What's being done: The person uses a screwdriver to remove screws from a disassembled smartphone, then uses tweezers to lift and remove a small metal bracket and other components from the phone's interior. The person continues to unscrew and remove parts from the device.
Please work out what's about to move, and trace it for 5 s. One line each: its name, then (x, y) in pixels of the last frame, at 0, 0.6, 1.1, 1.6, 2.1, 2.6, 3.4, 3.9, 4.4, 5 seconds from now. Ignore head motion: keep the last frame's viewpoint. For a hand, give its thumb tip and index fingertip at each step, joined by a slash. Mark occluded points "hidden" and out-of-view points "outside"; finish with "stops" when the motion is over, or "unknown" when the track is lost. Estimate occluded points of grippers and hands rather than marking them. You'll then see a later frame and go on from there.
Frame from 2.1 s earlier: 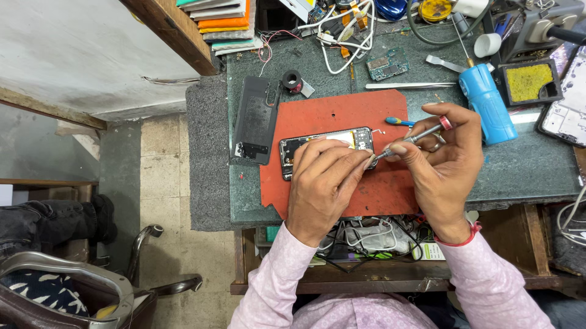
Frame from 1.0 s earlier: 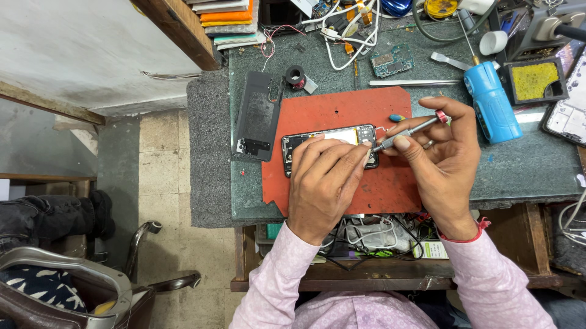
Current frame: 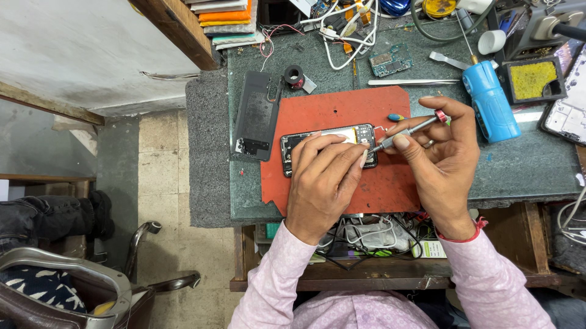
silver screwdriver with red cap: (407, 133) (409, 132) (410, 133) (417, 129) (430, 123) (428, 108) (399, 83) (384, 75) (384, 75) (385, 79)
left hand: (362, 160)/(363, 146) (357, 162)/(353, 154) (310, 151)/(303, 149) (292, 144)/(287, 139) (268, 144)/(271, 131) (372, 164)/(352, 118) (377, 161)/(357, 119) (380, 163)/(359, 118) (379, 161)/(354, 114) (379, 166)/(350, 112)
right hand: (400, 135)/(426, 103) (402, 135)/(429, 106) (404, 134)/(431, 108) (410, 127)/(445, 103) (426, 131)/(464, 100) (424, 111)/(460, 85) (394, 84)/(411, 40) (378, 71)/(384, 31) (379, 64)/(382, 33) (381, 68)/(385, 36)

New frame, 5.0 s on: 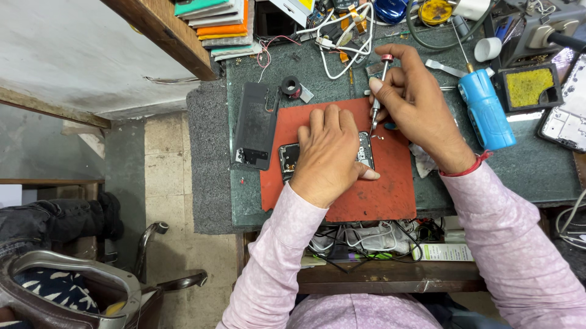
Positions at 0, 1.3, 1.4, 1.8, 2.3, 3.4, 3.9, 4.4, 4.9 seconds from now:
silver screwdriver with red cap: (379, 95) (370, 92) (370, 92) (370, 92) (369, 92) (423, 68) (413, 113) stops
left hand: (375, 179)/(346, 127) (378, 178)/(349, 134) (373, 173)/(350, 129) (377, 176)/(351, 126) (379, 174)/(355, 123) (370, 173)/(360, 129) (372, 177)/(359, 133) stops
right hand: (374, 84)/(377, 53) (360, 84)/(363, 54) (359, 84)/(363, 54) (360, 83)/(362, 56) (359, 84)/(359, 59) (427, 55)/(439, 16) (412, 104)/(430, 65) (413, 104)/(434, 66) (412, 105)/(435, 67)

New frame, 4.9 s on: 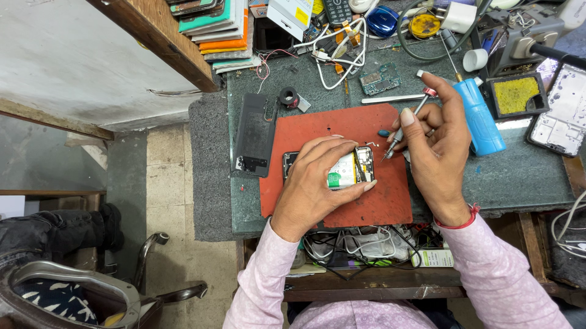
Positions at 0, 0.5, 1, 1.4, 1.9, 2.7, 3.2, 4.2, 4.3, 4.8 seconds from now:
small metal cover bracket: (358, 165) (359, 165) (364, 169) (363, 170) (362, 166) (352, 158) (325, 126) stops
left hand: (370, 188)/(354, 145) (370, 187)/(354, 146) (369, 192)/(367, 151) (373, 193)/(366, 148) (369, 186)/(361, 146) (351, 171)/(353, 144) (330, 152)/(340, 131) (340, 167)/(353, 156) (340, 167)/(355, 157) (340, 180)/(356, 155)

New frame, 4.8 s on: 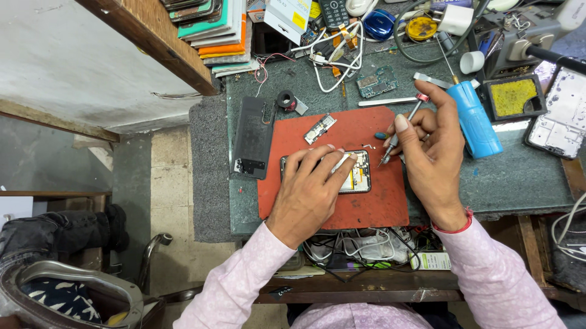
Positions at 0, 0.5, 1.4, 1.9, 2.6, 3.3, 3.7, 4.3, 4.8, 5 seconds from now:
silver screwdriver with red cap: (401, 131) (401, 131) (404, 130) (399, 136) (400, 136) (401, 138) (380, 149) (354, 159) (338, 142) (324, 137)
left hand: (335, 182)/(351, 157) (338, 177)/(349, 155) (343, 195)/(330, 169) (311, 217)/(288, 169) (291, 203)/(286, 162) (299, 204)/(285, 157) (306, 199)/(285, 156) (310, 202)/(285, 158) stops
right hand: (399, 121)/(418, 85) (398, 119)/(416, 84) (401, 120)/(423, 84) (397, 128)/(417, 91) (396, 127)/(417, 91) (400, 129)/(422, 97) (379, 148)/(411, 112) (353, 155)/(374, 128) (338, 140)/(351, 111) (323, 137)/(323, 108)

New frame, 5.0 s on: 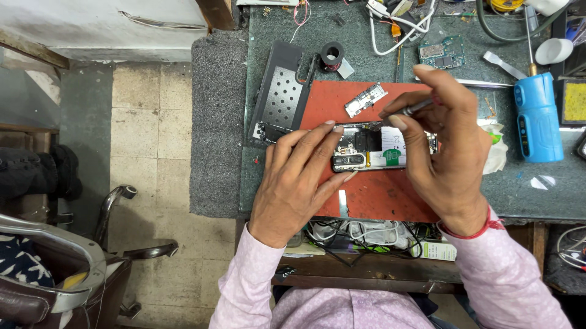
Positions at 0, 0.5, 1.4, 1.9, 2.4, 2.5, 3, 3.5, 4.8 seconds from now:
silver screwdriver with red cap: (408, 111) (473, 94) (475, 107) (487, 106) (495, 99) (494, 98) (499, 97) (490, 96) (395, 115)
opened smartphone: (382, 145) (395, 142) (409, 140) (408, 140) (409, 143) (409, 143) (409, 145) (405, 144) (388, 150)
left hand: (349, 179)/(336, 131) (386, 162)/(370, 130) (379, 145)/(390, 104) (388, 169)/(375, 138) (386, 177)/(380, 133) (386, 177)/(382, 129) (383, 177)/(388, 130) (383, 181)/(380, 118) (380, 181)/(359, 110)
right hand: (400, 110)/(427, 72) (469, 101)/(516, 67) (470, 110)/(524, 77) (482, 114)/(535, 82) (483, 103)/(526, 103) (483, 100)/(523, 102) (490, 96)/(531, 90) (478, 104)/(520, 92) (380, 116)/(392, 89)

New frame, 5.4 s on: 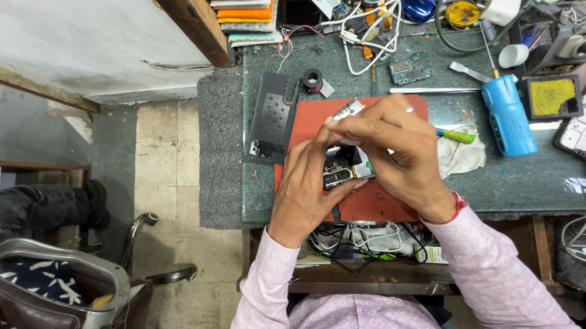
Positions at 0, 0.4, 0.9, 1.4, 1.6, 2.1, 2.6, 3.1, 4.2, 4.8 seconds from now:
silver screwdriver with red cap: (349, 129) (344, 132) (345, 134) (345, 137) (346, 136) (347, 135) (370, 118) (372, 118) hidden hidden
left hand: (362, 185)/(325, 119) (361, 183)/(324, 120) (360, 183)/(327, 124) (359, 181)/(331, 127) (359, 178)/(330, 131) (358, 181)/(330, 122) (351, 173)/(326, 127) (325, 154)/(321, 151) (320, 155)/(316, 148) (321, 154)/(317, 147)
right hand: (354, 136)/(332, 119) (360, 139)/(335, 112) (348, 144)/(327, 124) (361, 139)/(330, 112) (345, 144)/(326, 123) (368, 139)/(335, 107) (356, 129)/(372, 81) (358, 127)/(382, 82) (341, 141)/(321, 124) (352, 143)/(331, 117)

